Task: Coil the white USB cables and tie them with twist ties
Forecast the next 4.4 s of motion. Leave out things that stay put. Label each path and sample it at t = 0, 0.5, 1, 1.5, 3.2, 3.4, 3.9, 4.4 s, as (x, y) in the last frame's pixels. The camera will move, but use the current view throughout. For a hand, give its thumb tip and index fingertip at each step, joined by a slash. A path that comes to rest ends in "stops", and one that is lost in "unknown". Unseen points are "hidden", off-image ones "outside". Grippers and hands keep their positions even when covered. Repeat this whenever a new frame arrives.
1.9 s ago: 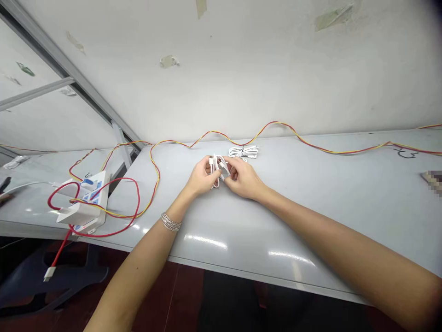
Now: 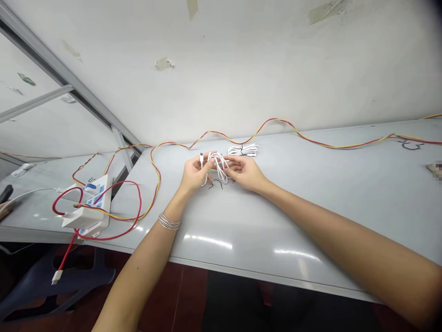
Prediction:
left hand: (219, 159)/(218, 153) (224, 167)/(220, 154) (223, 166)/(220, 154) (221, 163)/(219, 153) unknown
right hand: (222, 170)/(219, 160) (226, 155)/(221, 162) (221, 167)/(219, 160) (222, 169)/(225, 164) (220, 177)/(217, 174) (220, 182)/(215, 180) (221, 183)/(215, 181) (219, 175)/(218, 180)

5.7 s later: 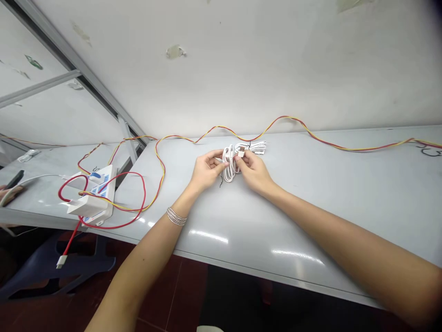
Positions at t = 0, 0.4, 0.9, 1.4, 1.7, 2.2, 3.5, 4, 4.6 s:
left hand: (233, 164)/(229, 152) (232, 162)/(227, 153) (229, 162)/(220, 154) (234, 166)/(228, 158) (234, 168)/(229, 160) (228, 165)/(226, 159) (227, 159)/(223, 156) (227, 156)/(221, 155) (213, 144)/(213, 147)
right hand: (233, 155)/(234, 159) (232, 156)/(233, 157) (230, 161)/(229, 157) (229, 163)/(230, 159) (229, 162)/(232, 161) (225, 167)/(230, 162) (232, 156)/(235, 160) (236, 152)/(237, 157) (236, 153)/(238, 154)

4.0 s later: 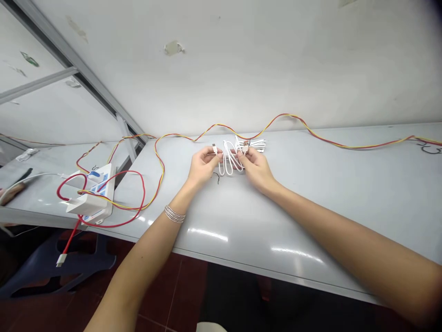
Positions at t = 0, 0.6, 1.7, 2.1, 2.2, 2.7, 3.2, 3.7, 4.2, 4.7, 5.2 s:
white USB cable: (230, 158) (225, 157) (222, 157) (220, 155) (220, 155) (218, 157) (218, 157) (219, 157) (224, 159) (228, 161) (228, 161)
left hand: (227, 154)/(221, 153) (213, 142)/(212, 145) (221, 150)/(218, 147) (214, 144)/(211, 144) (214, 145)/(212, 144) (216, 146)/(214, 146) (215, 145)/(214, 145) (212, 143)/(216, 144) (230, 156)/(225, 151) (233, 162)/(237, 152) (230, 159)/(233, 151)
right hand: (235, 150)/(236, 155) (235, 151)/(237, 153) (231, 154)/(239, 158) (233, 152)/(239, 155) (233, 152)/(237, 154) (232, 153)/(234, 156) (233, 150)/(234, 153) (229, 157)/(229, 157) (229, 159)/(230, 165) (231, 159)/(229, 165) (229, 157)/(227, 162)

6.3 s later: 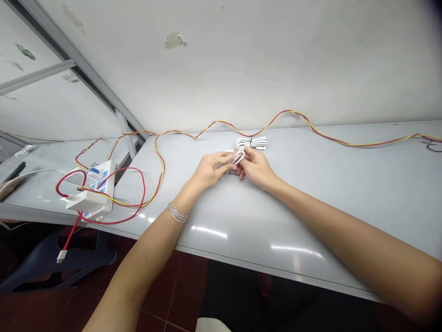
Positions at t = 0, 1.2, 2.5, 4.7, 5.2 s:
white USB cable: (235, 159) (235, 153) (239, 156) hidden (215, 151)
right hand: (232, 158)/(234, 157) (238, 148)/(243, 153) (231, 150)/(240, 156) (224, 179)/(215, 178) (226, 179)/(223, 182)

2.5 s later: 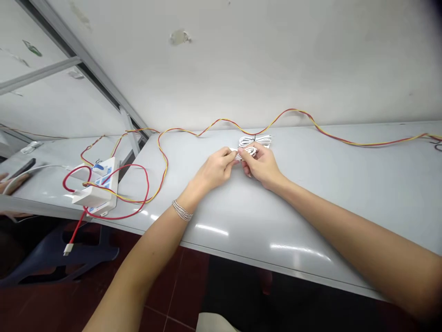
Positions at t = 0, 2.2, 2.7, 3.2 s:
white USB cable: (242, 153) hidden (218, 149) hidden
black twist tie: hidden hidden (222, 168) (226, 176)
right hand: (234, 147)/(243, 154) (226, 177)/(218, 175) (228, 177)/(225, 179) (234, 171)/(225, 172)

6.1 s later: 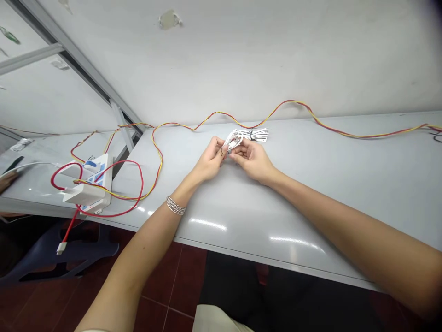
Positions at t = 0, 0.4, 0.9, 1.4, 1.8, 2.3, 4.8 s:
white USB cable: (231, 143) (228, 141) (230, 143) (230, 145) (232, 151) (233, 152) (230, 157)
left hand: (233, 143)/(224, 150) (229, 140)/(221, 148) (230, 140)/(220, 148) (229, 142)/(218, 149) (230, 147)/(220, 155) (231, 151)/(224, 159) (233, 158)/(229, 158)

